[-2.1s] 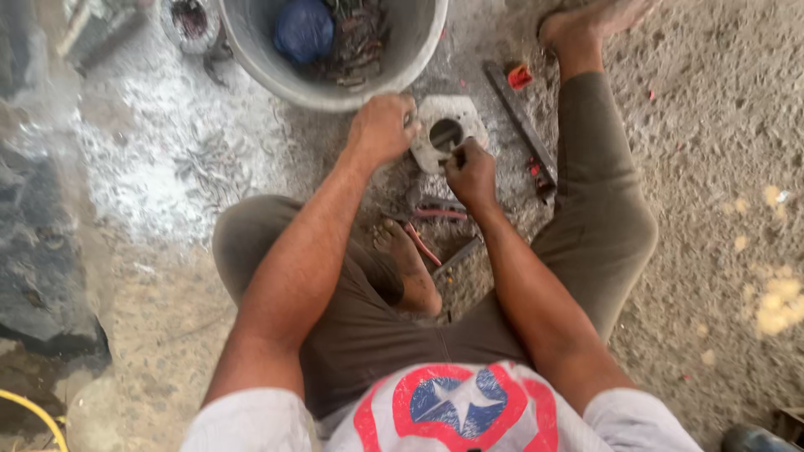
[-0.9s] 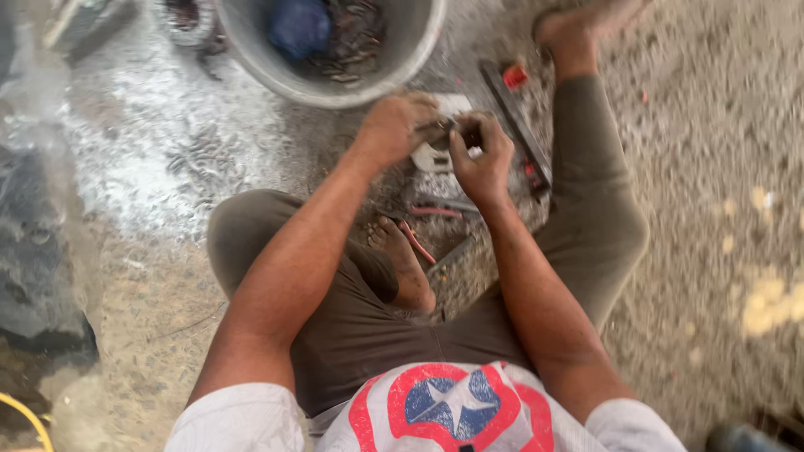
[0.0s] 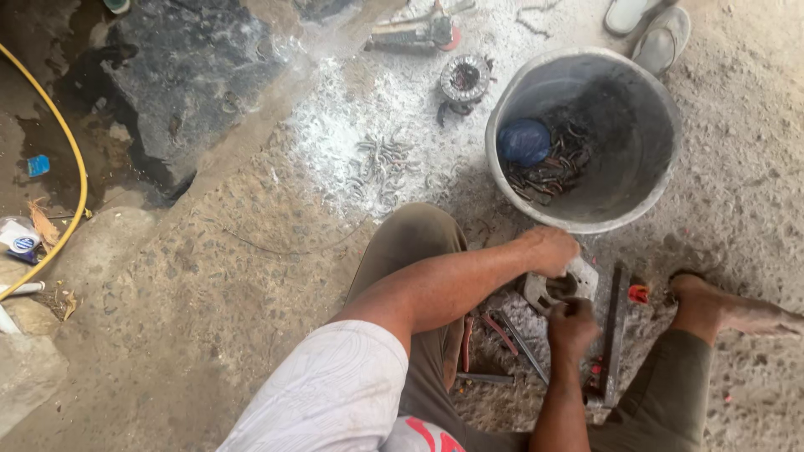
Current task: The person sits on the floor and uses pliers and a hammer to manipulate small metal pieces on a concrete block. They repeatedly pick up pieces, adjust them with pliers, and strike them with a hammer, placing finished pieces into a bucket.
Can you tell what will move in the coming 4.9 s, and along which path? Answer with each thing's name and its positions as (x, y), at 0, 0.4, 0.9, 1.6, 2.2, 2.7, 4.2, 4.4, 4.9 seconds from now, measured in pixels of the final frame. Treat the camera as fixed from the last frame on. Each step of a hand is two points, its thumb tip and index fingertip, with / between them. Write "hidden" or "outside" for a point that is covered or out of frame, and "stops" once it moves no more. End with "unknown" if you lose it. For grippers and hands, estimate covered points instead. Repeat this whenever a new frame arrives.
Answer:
small curved metal tube: hidden hidden hidden hidden (577, 280) (573, 264) (563, 282) (572, 291) (594, 297)
left hand: (554, 269)/(549, 266) (559, 277)/(561, 264) (547, 275)/(548, 267) (545, 282)/(544, 271) (572, 287)/(573, 284) (541, 267)/(573, 248) (556, 295)/(543, 278) (567, 302)/(574, 287) (582, 301)/(589, 289)
right hand: (564, 295)/(568, 293) (556, 302)/(563, 306) (550, 301)/(564, 304) (549, 302)/(558, 301) (584, 290)/(599, 276) (563, 288)/(571, 296) (575, 289)/(586, 300) (585, 298)/(597, 312) (591, 305)/(614, 299)

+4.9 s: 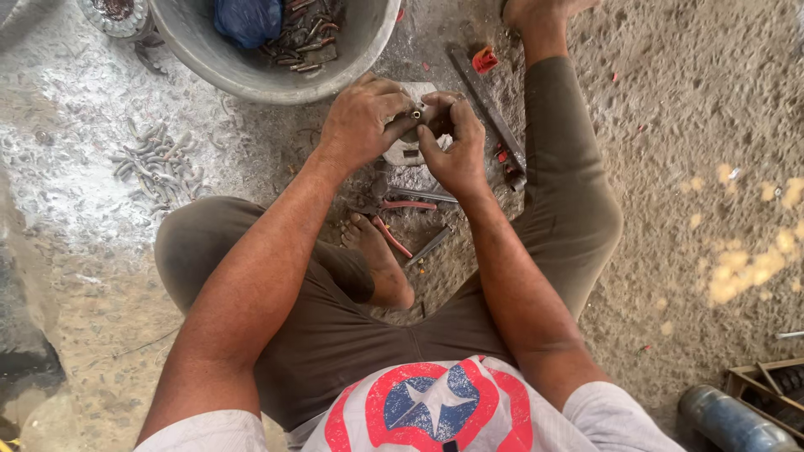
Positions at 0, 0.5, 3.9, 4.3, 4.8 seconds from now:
small curved metal tube: (416, 114) (381, 117) hidden hidden hidden
small curved metal tube: hidden hidden hidden (167, 154) (168, 92)
left hand: (413, 126)/(408, 109) (385, 125)/(375, 82) (169, 123)/(165, 129) (216, 132)/(202, 141) (174, 97)/(166, 93)
right hand: (418, 126)/(428, 102) (415, 129)/(420, 127) (436, 143)/(440, 142) (434, 151)/(438, 150) (422, 151)/(427, 150)

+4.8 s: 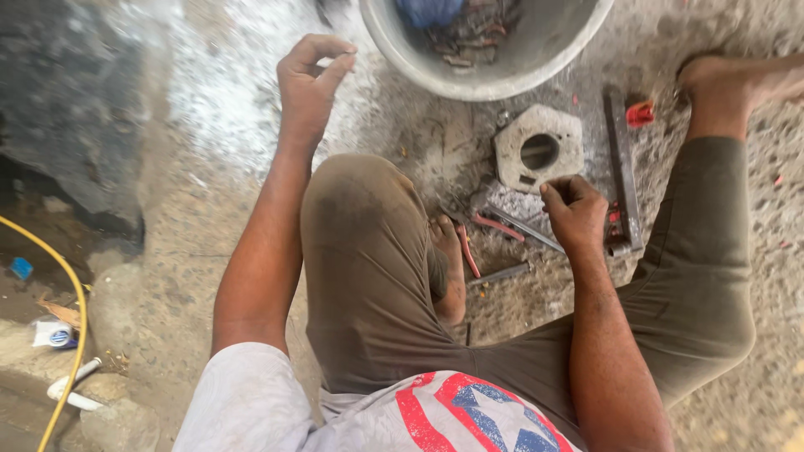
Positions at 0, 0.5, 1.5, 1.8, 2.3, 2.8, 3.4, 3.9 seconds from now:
small metal-handled hammer: (510, 221) (510, 221) (513, 225) (516, 241) (545, 183) (531, 170) (545, 160) (547, 166)
small curved metal tube: (348, 53) outside (512, 144) (513, 124) (509, 126) (507, 124) (506, 138) (506, 139)
left hand: (350, 59)/(346, 54) outside (499, 136)/(516, 121) (505, 135)/(517, 123) (495, 145)/(505, 131) (493, 140)/(499, 135) stops
right hand: (544, 186)/(548, 186) (524, 190)/(531, 187) (505, 224)/(508, 204) (492, 226)/(502, 223) (538, 182)/(532, 202) (531, 166)/(522, 184) (542, 165)/(529, 170) (538, 167)/(524, 174)

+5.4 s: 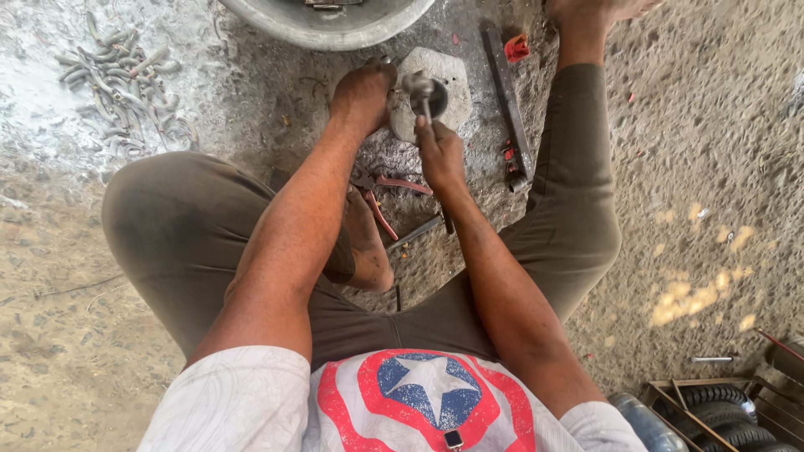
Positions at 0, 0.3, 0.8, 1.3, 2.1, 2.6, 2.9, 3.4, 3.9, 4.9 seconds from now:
small metal-handled hammer: (427, 116) (417, 123) (419, 121) (417, 122) (437, 113) (438, 109) (434, 100) (431, 109) (420, 111) (419, 115)
left hand: (386, 92)/(387, 81) (390, 92)/(390, 78) (385, 92)/(393, 77) (384, 92)/(393, 70) (376, 87)/(394, 67) (385, 69)/(390, 68) (380, 72)/(381, 76) (383, 77)/(387, 78) (385, 86)/(388, 76) (393, 82)/(389, 81)

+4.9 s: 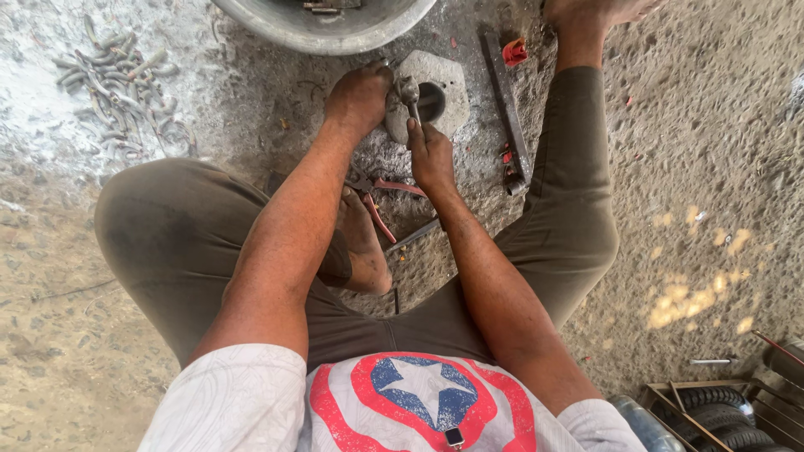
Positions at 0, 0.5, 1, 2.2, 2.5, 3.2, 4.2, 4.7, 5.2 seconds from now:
small metal-handled hammer: (416, 118) (430, 107) (422, 116) (415, 190) (419, 136) (405, 166) (395, 179) stops
small curved metal tube: (391, 79) (388, 78) (390, 79) (385, 71) (383, 84) (382, 85) (414, 60) (383, 55) hidden
left hand: (390, 85)/(386, 84) (379, 85)/(389, 76) (381, 83)/(386, 82) (384, 78)/(383, 76) (371, 75)/(377, 79) (385, 72)/(382, 77) (428, 79)/(423, 54) (393, 69)/(385, 36) (387, 69)/(388, 61)
right hand: (410, 114)/(407, 138) (422, 108)/(409, 129) (414, 107)/(405, 128) (380, 179)/(395, 183) (415, 145)/(417, 166) (393, 162)/(407, 172) (441, 109)/(450, 94) (453, 101)/(460, 96) (417, 92)/(425, 90)

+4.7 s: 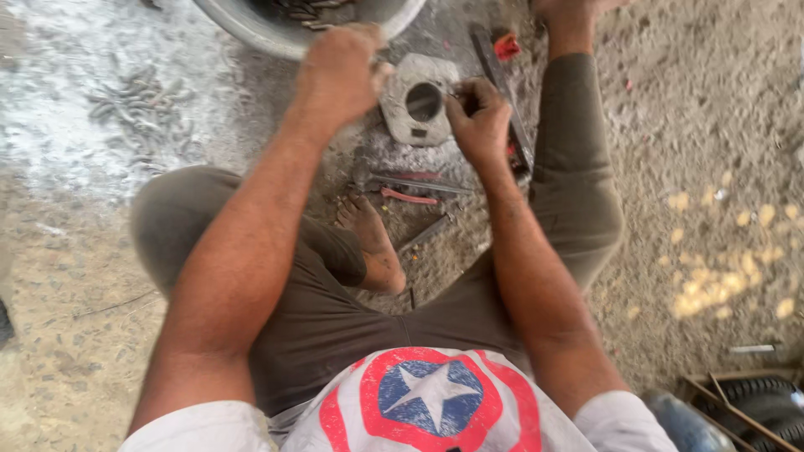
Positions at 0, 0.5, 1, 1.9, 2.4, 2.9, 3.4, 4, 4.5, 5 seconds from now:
small curved metal tube: (379, 59) hidden hidden hidden hidden hidden hidden (415, 81) (404, 86) (385, 92)
thin metal pin: (452, 92) hidden hidden hidden hidden hidden hidden (427, 91) stops
left hand: (390, 71)/(380, 42) (385, 73)/(386, 66) (381, 77)/(379, 68) (379, 84)/(380, 72) (378, 85)/(376, 78) (378, 89)/(377, 79) (373, 105)/(375, 91) (421, 92)/(428, 77) (413, 106)/(433, 50) (395, 100)/(394, 65)
right hand: (450, 97)/(457, 91) (415, 92)/(423, 90) (415, 88)/(422, 85) (424, 87)/(431, 86) (419, 89)/(427, 89) (420, 90)/(428, 86) (418, 111)/(433, 100) (424, 97)/(432, 95) (415, 95)/(424, 98) (424, 108)/(429, 111)

